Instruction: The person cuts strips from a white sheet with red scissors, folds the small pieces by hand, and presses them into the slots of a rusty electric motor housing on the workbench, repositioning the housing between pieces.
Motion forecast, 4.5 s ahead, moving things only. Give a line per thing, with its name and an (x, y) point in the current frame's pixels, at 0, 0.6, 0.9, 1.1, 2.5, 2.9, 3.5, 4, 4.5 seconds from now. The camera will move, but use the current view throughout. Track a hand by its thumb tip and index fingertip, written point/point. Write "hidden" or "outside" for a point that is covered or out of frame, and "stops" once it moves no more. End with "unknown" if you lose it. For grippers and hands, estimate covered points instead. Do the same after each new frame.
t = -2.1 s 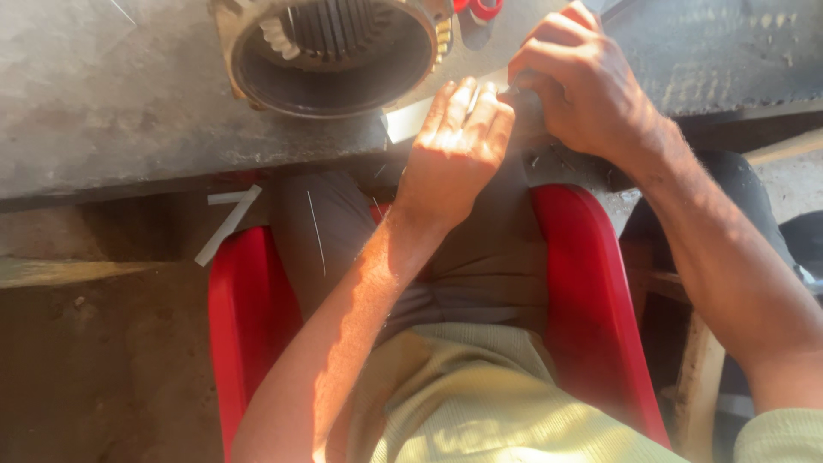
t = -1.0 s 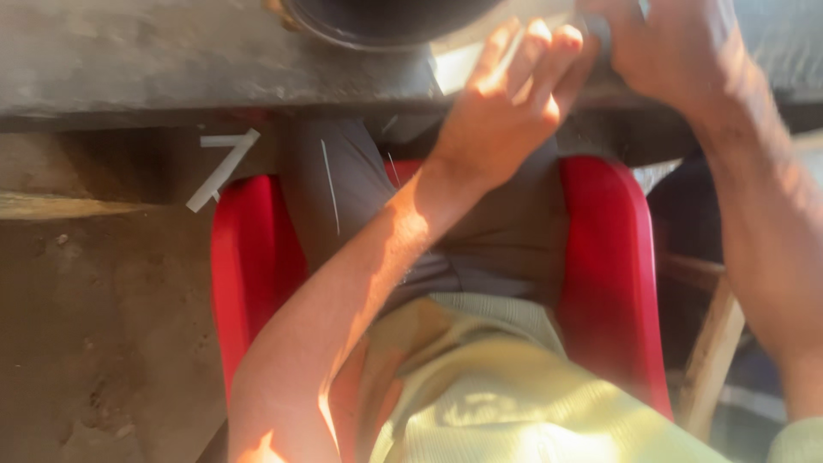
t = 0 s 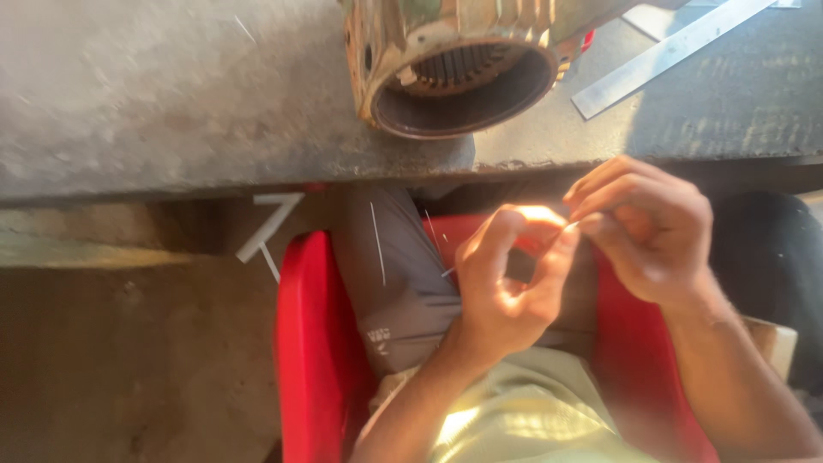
rusty motor housing: (460, 54) (460, 54) (460, 54) (460, 54) (464, 49) (463, 47) (442, 4) (442, 16) (442, 40)
folded white strip: (563, 221) (565, 323) (547, 324) (529, 292) (500, 114) (502, 117) (505, 121) (503, 100) (504, 103)
left hand: (570, 230)/(553, 229) (504, 282)/(520, 263) (503, 296)/(508, 280) (505, 297)/(512, 280) outside outside outside outside outside
right hand: (578, 216)/(580, 217) (526, 277)/(527, 281) (520, 308)/(504, 282) (522, 307)/(512, 287) (482, 93)/(482, 78) (484, 81)/(477, 67) (480, 106)/(480, 78) (482, 95)/(514, 5) (502, 119)/(512, 112)

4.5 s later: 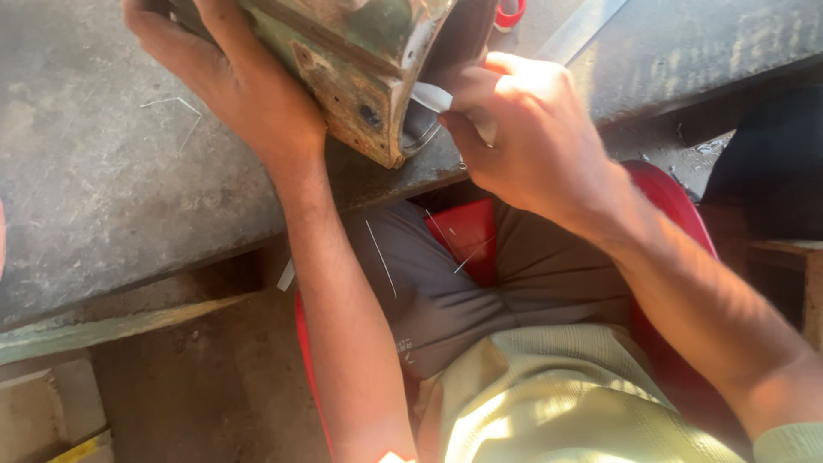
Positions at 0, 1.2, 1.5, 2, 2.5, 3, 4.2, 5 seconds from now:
rusty motor housing: (360, 62) (396, 88) (393, 90) (359, 72) (336, 45) (343, 40) (354, 9) (354, 9)
folded white strip: (444, 103) (453, 106) (467, 124) (466, 138) (465, 152) hidden hidden hidden
left hand: (203, 6)/outside (220, 34)/(179, 12) (219, 35)/(185, 13) outside outside outside (185, 201)/(203, 173) (525, 213)/(514, 177)
right hand: (447, 119)/(454, 109) (450, 109)/(464, 115) (444, 92)/(446, 98) (449, 145)/(417, 96) (440, 147)/(421, 92) (444, 147)/(414, 95) outside (596, 25)/outside

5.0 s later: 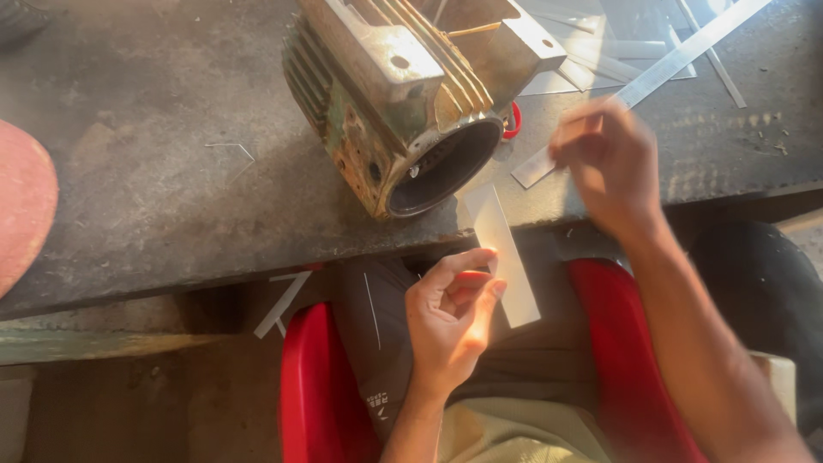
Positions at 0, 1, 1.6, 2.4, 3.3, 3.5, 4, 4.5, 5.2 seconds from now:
red-handled scissors: (512, 121) (533, 121) (606, 326) (554, 374) (550, 386) (548, 386) (540, 400) (527, 404) (522, 405)
flat white strip: (503, 256) (484, 275) (484, 269) (482, 264) (472, 263) (470, 263) (461, 269) (449, 276) (445, 278)
left hand: (503, 285)/(497, 254) (494, 310)/(476, 260) (505, 330)/(478, 257) (516, 325)/(472, 251) (513, 332)/(464, 261) (512, 335)/(463, 262) (511, 346)/(456, 271) (493, 356)/(444, 270) (490, 357)/(439, 273)
right hand: (567, 154)/(561, 121) (550, 121)/(557, 106) (657, 392)/(618, 307) (583, 435)/(552, 360) (591, 448)/(571, 373) (576, 448)/(558, 376) (560, 450)/(542, 379) (547, 453)/(529, 383) (543, 459)/(525, 383)

